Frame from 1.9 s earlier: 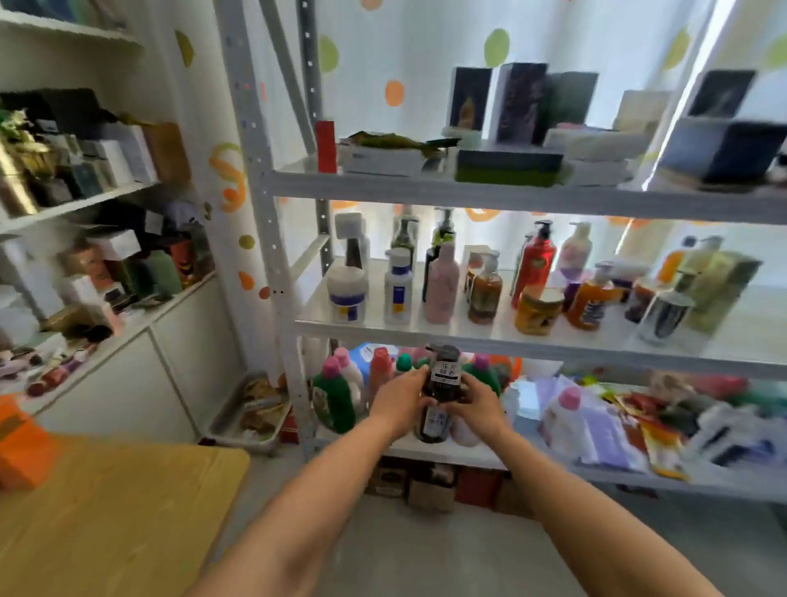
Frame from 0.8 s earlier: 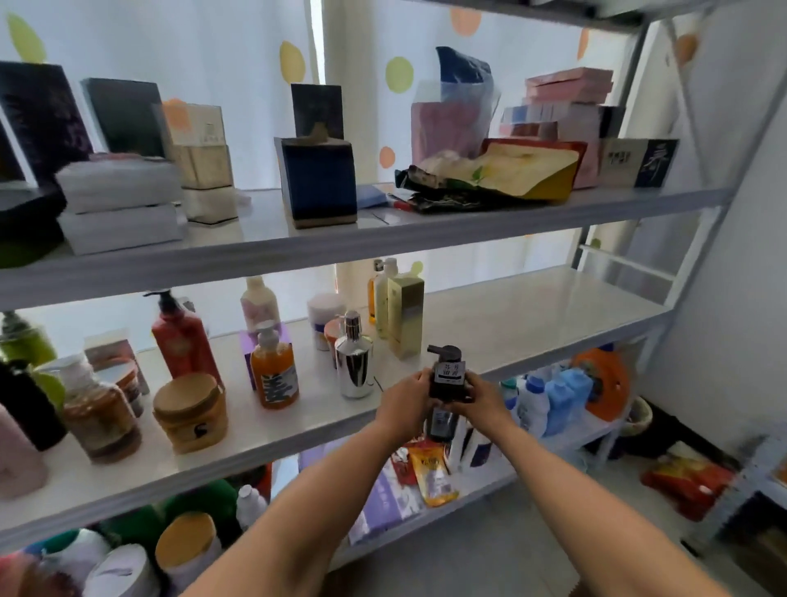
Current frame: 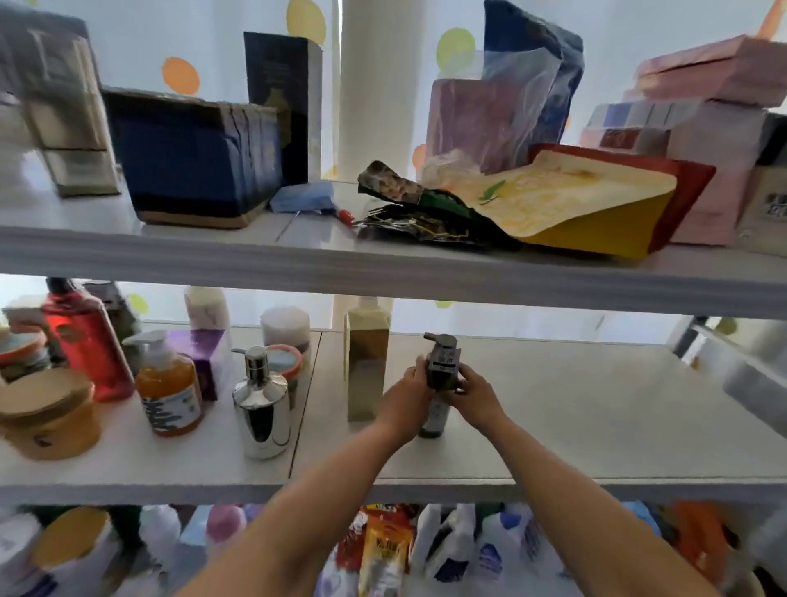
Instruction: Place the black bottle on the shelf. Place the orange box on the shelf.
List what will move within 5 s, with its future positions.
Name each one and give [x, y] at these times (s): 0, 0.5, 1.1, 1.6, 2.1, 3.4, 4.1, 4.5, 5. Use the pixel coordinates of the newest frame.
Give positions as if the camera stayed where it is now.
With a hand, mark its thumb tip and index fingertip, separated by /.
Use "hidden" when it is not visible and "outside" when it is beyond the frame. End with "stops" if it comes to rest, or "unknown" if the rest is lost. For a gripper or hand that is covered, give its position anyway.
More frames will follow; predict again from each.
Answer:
dark green pump bottle with white tag: [439, 384] [433, 340] [431, 333] [425, 332] stops
left hand: [432, 390]/[423, 353] [434, 357]/[413, 318] [433, 363]/[408, 316] [441, 472]/[417, 401] [353, 548]/[335, 460] unknown
right hand: [440, 394]/[444, 366] [433, 348]/[435, 324] [428, 348]/[446, 318] [438, 441]/[446, 387] [363, 557]/[358, 459] unknown

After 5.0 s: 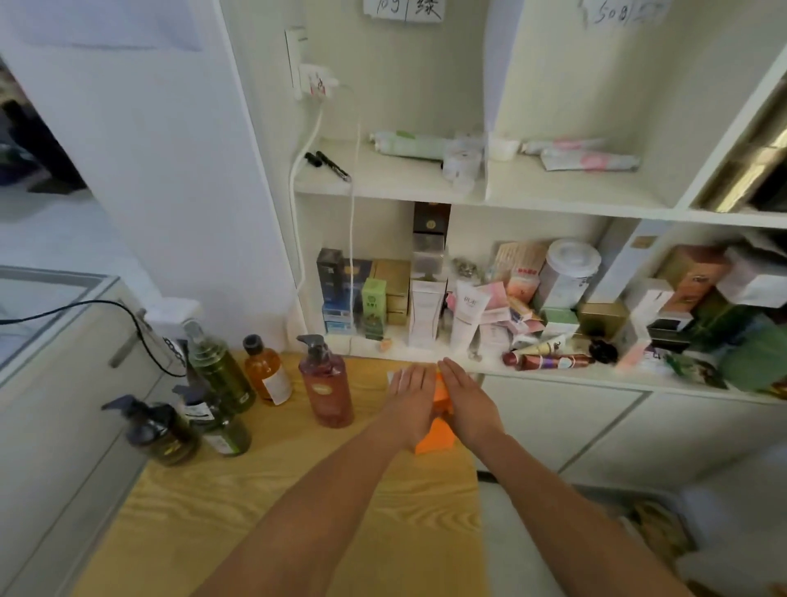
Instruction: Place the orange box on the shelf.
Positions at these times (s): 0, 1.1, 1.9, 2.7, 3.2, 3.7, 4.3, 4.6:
tall orange box: [437, 416] outside hidden hidden hidden hidden hidden hidden
left hand: [441, 402]/[429, 359] outside unknown
right hand: [441, 405]/[441, 355] outside unknown

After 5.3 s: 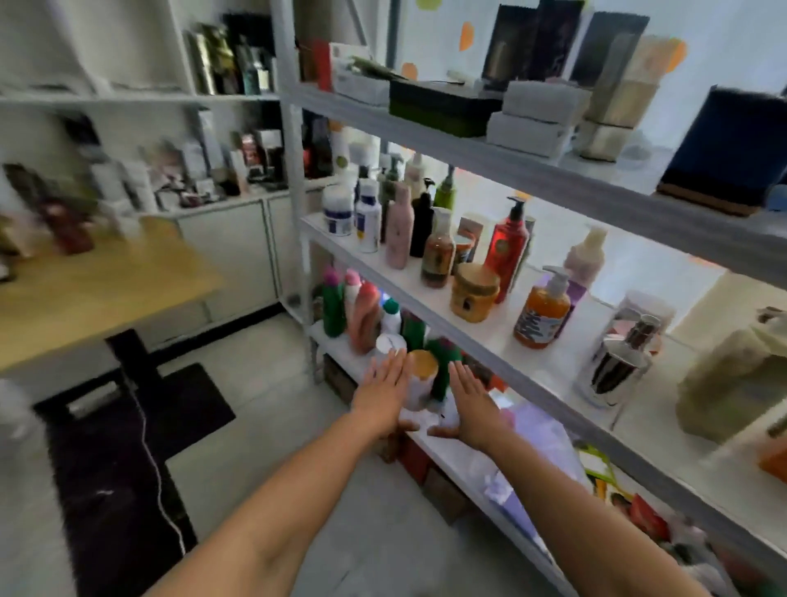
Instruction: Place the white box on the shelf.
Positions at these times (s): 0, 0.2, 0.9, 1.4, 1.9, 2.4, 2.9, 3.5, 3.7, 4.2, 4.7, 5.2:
small white box: [124, 219] [124, 219] [124, 219] [124, 219] [124, 219] [124, 219] [125, 219] [160, 221] [195, 226] [306, 263] [471, 410] [679, 525]
left hand: [417, 416]/[407, 349] [331, 403]/[308, 335] [162, 309]/[117, 264] [85, 254]/[40, 215] [91, 233]/[58, 200] [122, 210]/[91, 187] [121, 213]/[104, 207] [149, 197]/[151, 197] [181, 199]/[186, 202] [303, 231]/[311, 239] [480, 369]/[478, 379] [704, 492]/[705, 491]
right hand: [422, 425]/[454, 357] [336, 395]/[357, 325] [174, 299]/[173, 245] [101, 250]/[105, 207] [105, 230]/[115, 196] [123, 214]/[117, 184] [127, 216]/[120, 199] [149, 222]/[164, 220] [180, 241]/[195, 237] [278, 281]/[299, 283] [428, 435]/[456, 429] [619, 544]/[643, 540]

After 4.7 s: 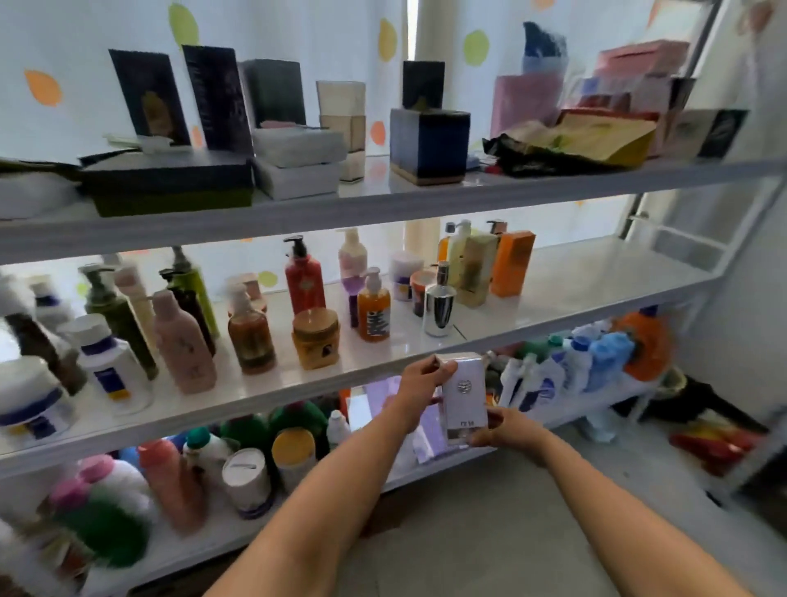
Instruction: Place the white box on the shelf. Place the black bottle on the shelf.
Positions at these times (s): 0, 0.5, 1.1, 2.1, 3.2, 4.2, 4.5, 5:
small white box: [464, 396] [550, 342] [539, 286] [532, 284] stops
left hand: [453, 365]/[455, 372] [550, 317]/[544, 318] [541, 263]/[530, 259] [542, 308]/[507, 281] [337, 513]/[260, 492] unknown
right hand: [467, 443]/[463, 420] [549, 375]/[548, 363] [541, 308]/[540, 303] [546, 318]/[542, 294] [354, 511]/[309, 447] unknown

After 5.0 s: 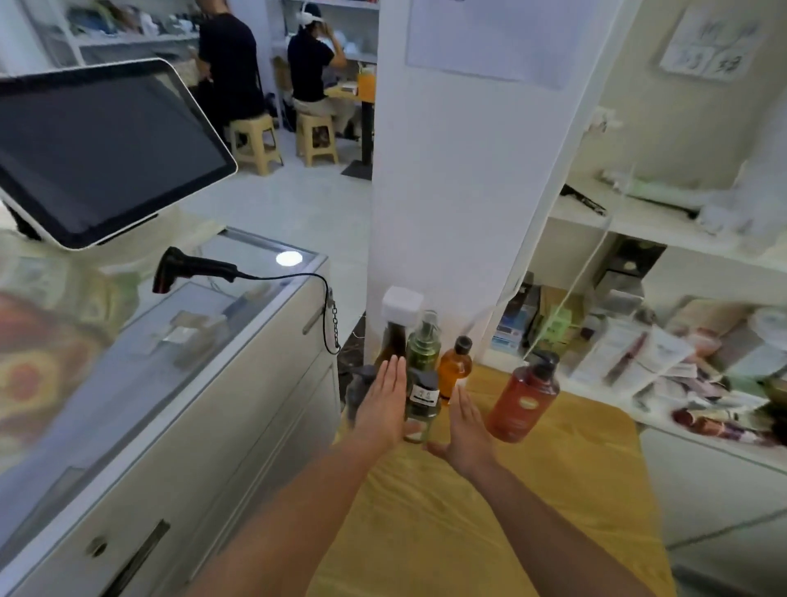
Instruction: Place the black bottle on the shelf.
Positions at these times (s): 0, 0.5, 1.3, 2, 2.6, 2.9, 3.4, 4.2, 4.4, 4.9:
dark green pump bottle with white tag: [421, 405] [427, 402] [542, 530] outside hidden hidden hidden hidden hidden hidden
left hand: [422, 419]/[400, 353] [423, 418]/[414, 385] [548, 565]/[554, 504] outside unknown
right hand: [421, 439]/[459, 381] [421, 430]/[430, 398] [516, 559]/[546, 523] outside unknown

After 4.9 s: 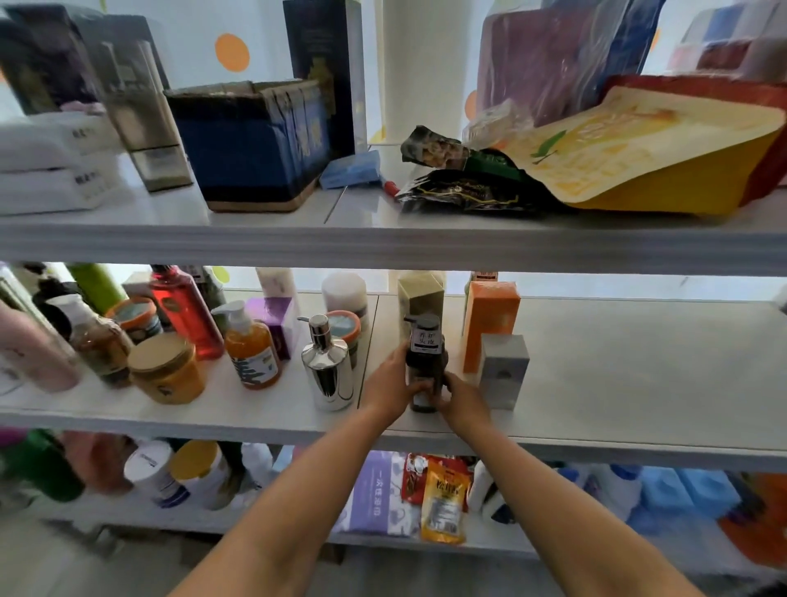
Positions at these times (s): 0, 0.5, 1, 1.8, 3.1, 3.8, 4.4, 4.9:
left hand: [432, 381]/[414, 340] [404, 459]/[381, 387] [218, 515]/[196, 437] outside unknown
right hand: [423, 388]/[432, 373] [412, 482]/[442, 412] [213, 550]/[238, 449] outside unknown

